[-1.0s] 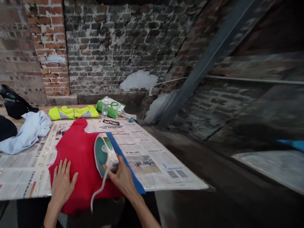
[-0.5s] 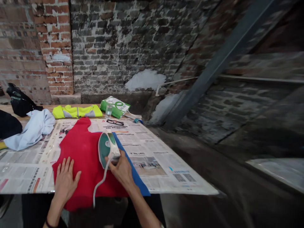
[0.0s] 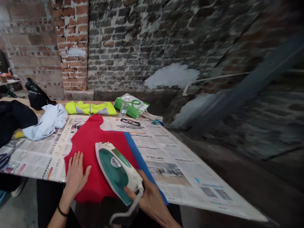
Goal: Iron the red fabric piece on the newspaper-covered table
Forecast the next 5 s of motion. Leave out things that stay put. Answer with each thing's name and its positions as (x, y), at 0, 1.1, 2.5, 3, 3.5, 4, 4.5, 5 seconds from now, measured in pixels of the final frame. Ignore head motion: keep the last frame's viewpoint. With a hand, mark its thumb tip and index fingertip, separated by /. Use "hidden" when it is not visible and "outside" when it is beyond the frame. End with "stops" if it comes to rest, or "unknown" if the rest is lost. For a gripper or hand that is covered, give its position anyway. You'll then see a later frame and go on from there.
green and white clothes iron: (118, 171) (117, 172) hidden (109, 134) (124, 147) (121, 146) (114, 147) (122, 141)
left hand: (87, 165)/(83, 153) (67, 156)/(64, 148) (84, 143)/(80, 136) (84, 143)/(79, 136) stops
right hand: (125, 184)/(127, 174) (133, 175)/(132, 167) unknown

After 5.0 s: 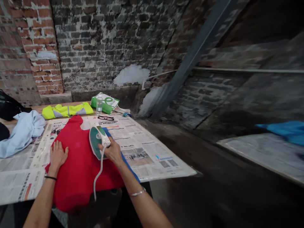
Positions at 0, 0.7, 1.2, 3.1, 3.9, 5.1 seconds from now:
green and white clothes iron: (99, 141) (106, 151) (105, 146) (91, 143) (107, 157) (110, 151)
left hand: (66, 148)/(60, 142) (66, 149)/(60, 143) (67, 149)/(61, 143) (87, 177)/(79, 160) (87, 176)/(79, 160) unknown
right hand: (101, 146)/(106, 145) (107, 156)/(111, 154) (106, 151)/(110, 150) (92, 145)/(95, 144) (109, 162)/(112, 161) (111, 155)/(116, 153)

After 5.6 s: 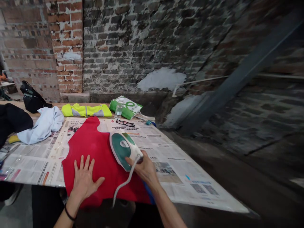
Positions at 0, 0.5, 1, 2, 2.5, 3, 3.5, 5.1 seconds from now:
green and white clothes iron: (125, 150) (118, 151) (115, 155) (96, 163) (112, 177) (106, 176) (118, 146) (100, 174)
left hand: (101, 176)/(93, 159) (101, 176)/(93, 159) (102, 177)/(93, 160) (74, 169)/(70, 158) (65, 163)/(69, 158) (63, 162)/(66, 156) (66, 164)/(68, 157) (65, 163)/(67, 155)
right hand: (127, 157)/(134, 156) (124, 156)/(130, 155) (121, 163)/(126, 160) (108, 173)/(109, 164) (125, 177)/(119, 167) (119, 175)/(116, 168) (124, 145)/(127, 147) (113, 177)/(111, 167)

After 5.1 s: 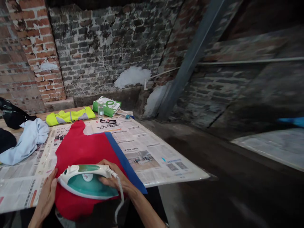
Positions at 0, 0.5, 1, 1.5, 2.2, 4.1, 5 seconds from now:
green and white clothes iron: (88, 181) (88, 181) (104, 157) (100, 146) (110, 160) hidden (113, 160)
left hand: (55, 178)/(57, 169) (55, 178)/(57, 169) (57, 179)/(58, 170) (58, 180)/(59, 170) (82, 167)/(75, 158) (79, 168)/(71, 158) (79, 167)/(70, 159)
right hand: (100, 180)/(98, 171) (96, 181)/(98, 171) (109, 156)/(114, 156) (105, 147)/(109, 146) (116, 157)/(122, 156) unknown

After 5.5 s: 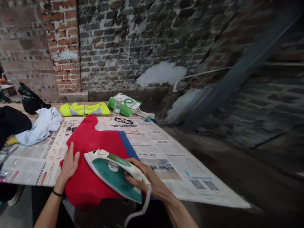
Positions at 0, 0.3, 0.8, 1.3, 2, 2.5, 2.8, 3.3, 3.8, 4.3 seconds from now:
green and white clothes iron: (114, 173) (95, 161) (95, 169) (113, 173) (108, 172) (108, 145) (108, 144) (109, 144) (109, 147) (117, 149)
left hand: (78, 152)/(72, 143) (70, 148)/(66, 141) (63, 147)/(62, 140) (60, 148)/(66, 140) (54, 146)/(64, 141) (58, 146)/(67, 142) (67, 148)/(71, 144) (69, 166)/(68, 157) stops
right hand: (125, 176)/(122, 166) (102, 165)/(101, 155) (107, 173)/(101, 163) (126, 171)/(117, 163) (118, 172)/(114, 165) (115, 144)/(115, 142) (114, 143)/(115, 143) (112, 153)/(123, 137) (110, 156)/(116, 151) (114, 156)/(126, 153)

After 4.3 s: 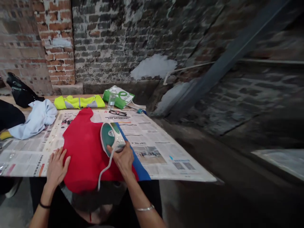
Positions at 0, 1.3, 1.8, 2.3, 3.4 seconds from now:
green and white clothes iron: (112, 139) (105, 138) (106, 134) (109, 139) (97, 156)
left hand: (68, 157)/(66, 149) (61, 159)/(64, 152) unknown
right hand: (110, 145)/(121, 141) (105, 147)/(117, 138) (104, 143)/(114, 135) (107, 148)/(119, 141) (100, 166)/(107, 157)

